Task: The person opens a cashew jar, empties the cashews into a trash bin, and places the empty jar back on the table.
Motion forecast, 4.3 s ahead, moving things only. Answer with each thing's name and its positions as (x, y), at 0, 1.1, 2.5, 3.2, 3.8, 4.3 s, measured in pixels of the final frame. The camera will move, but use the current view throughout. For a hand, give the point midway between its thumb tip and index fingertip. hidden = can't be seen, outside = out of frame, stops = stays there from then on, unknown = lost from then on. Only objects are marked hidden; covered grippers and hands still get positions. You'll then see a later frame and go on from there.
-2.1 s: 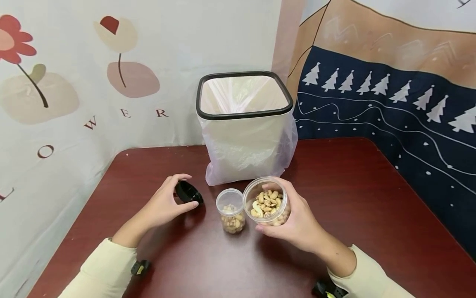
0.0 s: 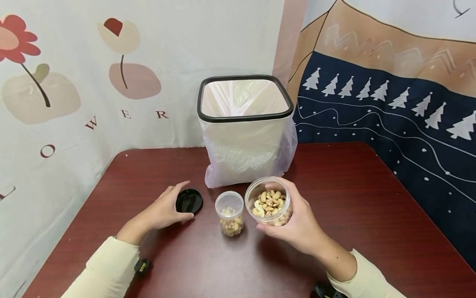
wide clear plastic cashew jar: hidden (268, 203) (271, 199) (284, 174) (302, 132) (308, 103)
left hand: (184, 197) (188, 152) (198, 117) stops

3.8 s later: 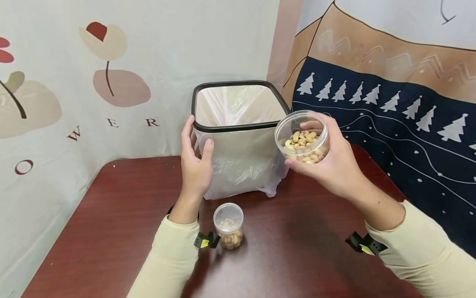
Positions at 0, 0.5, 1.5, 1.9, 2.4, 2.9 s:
wide clear plastic cashew jar: (303, 139) (308, 110) (303, 87) (296, 81) (290, 83) (288, 82)
right hand: (291, 139) (295, 110) (292, 85) (286, 80) (281, 81) (278, 80)

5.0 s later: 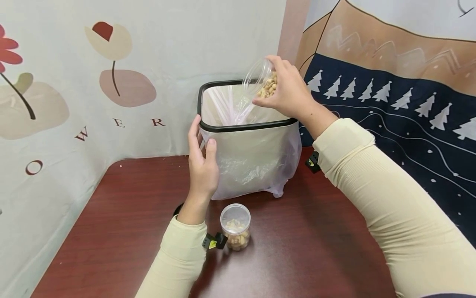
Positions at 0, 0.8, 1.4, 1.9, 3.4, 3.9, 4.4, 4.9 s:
wide clear plastic cashew jar: (263, 82) (260, 88) (263, 88) (262, 89) (260, 91) stops
right hand: (253, 78) (250, 85) (252, 86) (251, 88) (249, 91) stops

